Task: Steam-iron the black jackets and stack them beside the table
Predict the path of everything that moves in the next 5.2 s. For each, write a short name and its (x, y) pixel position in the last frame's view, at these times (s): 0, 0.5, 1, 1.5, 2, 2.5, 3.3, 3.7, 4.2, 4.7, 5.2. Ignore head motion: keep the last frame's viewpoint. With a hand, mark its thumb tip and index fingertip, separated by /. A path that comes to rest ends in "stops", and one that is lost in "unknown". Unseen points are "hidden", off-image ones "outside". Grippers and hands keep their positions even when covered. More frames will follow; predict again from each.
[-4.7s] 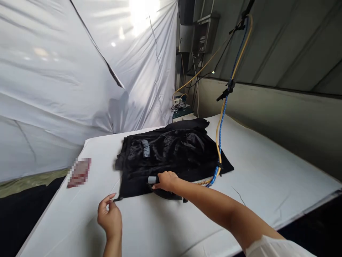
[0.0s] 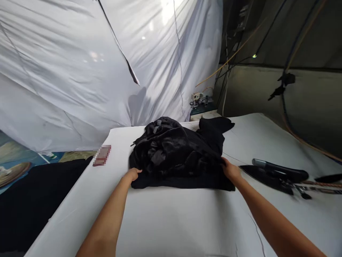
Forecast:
black jacket with shiny lining: (179, 156) (180, 157) (183, 160) (186, 160) (186, 159) (188, 159) (186, 157) (185, 157) (185, 155) stops
black steam iron with hose: (275, 176) (275, 176) (275, 176) (275, 176) (275, 176) (276, 179) (240, 191) (235, 189) (217, 191) (213, 190) (206, 190)
right hand: (223, 162)/(224, 156) (219, 152)/(222, 152) (242, 181)/(243, 177) (234, 188)/(230, 183) (226, 191)/(230, 176) (264, 169)/(269, 169) (226, 183)/(235, 183) (222, 182)/(229, 182) (204, 184)/(213, 183) (199, 182)/(209, 183) (195, 181)/(205, 183)

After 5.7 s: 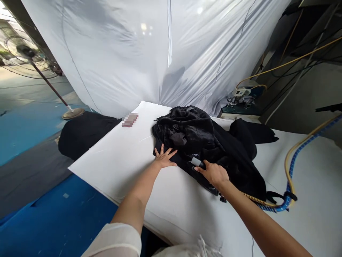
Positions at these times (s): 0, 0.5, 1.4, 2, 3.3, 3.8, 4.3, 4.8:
black jacket with shiny lining: (206, 146) (202, 144) (199, 140) (198, 141) (195, 144) (198, 144) (198, 144) (191, 144)
black steam iron with hose: (206, 177) (202, 172) (182, 162) (168, 157) (171, 169) (173, 162) (168, 157) (166, 159)
left hand: (176, 165)/(176, 151) (161, 148)/(166, 146) (156, 151)/(160, 138) (154, 142)/(159, 135) (147, 146)/(148, 143) (151, 145)/(156, 145) (150, 145)/(155, 141) (146, 147)/(150, 144)
right hand: (196, 167)/(203, 167) (193, 162)/(201, 161) (173, 152)/(181, 152) (160, 148)/(169, 150) (163, 159)/(172, 161) (166, 152)/(175, 155) (159, 148)/(168, 151) (157, 152)/(166, 153)

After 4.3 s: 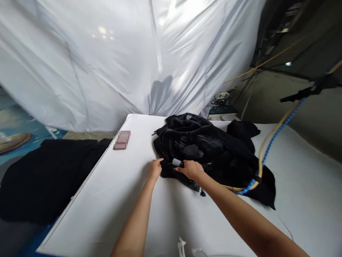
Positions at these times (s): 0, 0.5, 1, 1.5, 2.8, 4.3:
black jacket with shiny lining: (207, 151) (205, 155) (209, 156) (210, 154) (222, 161) (217, 157)
black steam iron with hose: (188, 176) (185, 179) (230, 194) (272, 202) (286, 210) (249, 197)
left hand: (156, 166)/(160, 160) (157, 172)/(160, 166) (174, 177)/(180, 174) (199, 184)/(203, 182) (224, 194)/(225, 190) (170, 175)/(168, 170)
right hand: (174, 168)/(182, 168) (174, 174)/(181, 171) (217, 181)/(223, 183) (255, 192)/(258, 189) (272, 202)/(273, 199) (237, 190)/(235, 183)

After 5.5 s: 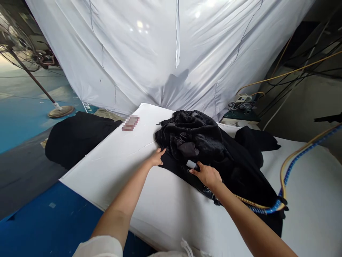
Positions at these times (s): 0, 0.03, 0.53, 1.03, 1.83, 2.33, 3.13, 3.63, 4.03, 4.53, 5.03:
black jacket with shiny lining: (211, 151) (210, 151) (210, 152) (210, 151) (208, 155) (210, 157) (208, 158) (208, 158) (215, 162) stops
black steam iron with hose: (201, 180) (201, 180) (187, 176) (182, 172) (173, 174) (197, 195) (228, 213) (266, 230) (257, 224) (300, 253) (284, 244)
left hand: (162, 162)/(165, 149) (163, 161)/(166, 148) (159, 153)/(166, 145) (161, 149)/(168, 143) (148, 145)/(155, 140) (162, 155)/(159, 151) (159, 155)/(157, 154) (196, 176)/(203, 174) (195, 175)/(198, 179) (215, 183)/(216, 175) (223, 192)/(223, 190)
right hand: (191, 169)/(196, 164) (190, 168)/(195, 164) (178, 167)/(184, 164) (174, 160)/(180, 161) (162, 166)/(169, 165) (188, 184)/(194, 181) (214, 200)/(220, 196) (252, 217)/(252, 207) (243, 207)/(249, 207) (279, 225)/(286, 231) (267, 226)/(270, 221)

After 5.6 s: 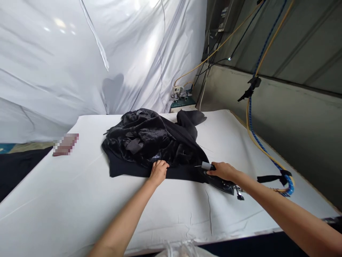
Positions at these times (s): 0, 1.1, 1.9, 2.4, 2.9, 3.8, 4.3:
black jacket with shiny lining: (156, 145) (150, 146) (155, 144) (156, 146) (154, 145) (142, 144) (135, 143)
black steam iron with hose: (218, 178) (220, 186) (206, 180) (210, 176) (210, 178) (234, 161) hidden
left hand: (166, 169)/(170, 166) (172, 167)/(172, 165) (170, 175)/(172, 172) (167, 171)/(167, 165) (167, 167)/(169, 168) unknown
right hand: (207, 171)/(211, 169) (208, 174)/(215, 175) (197, 177)/(200, 171) (198, 171)/(203, 168) (198, 170)/(204, 170) (172, 125)/(182, 128) (155, 123)/(155, 125)

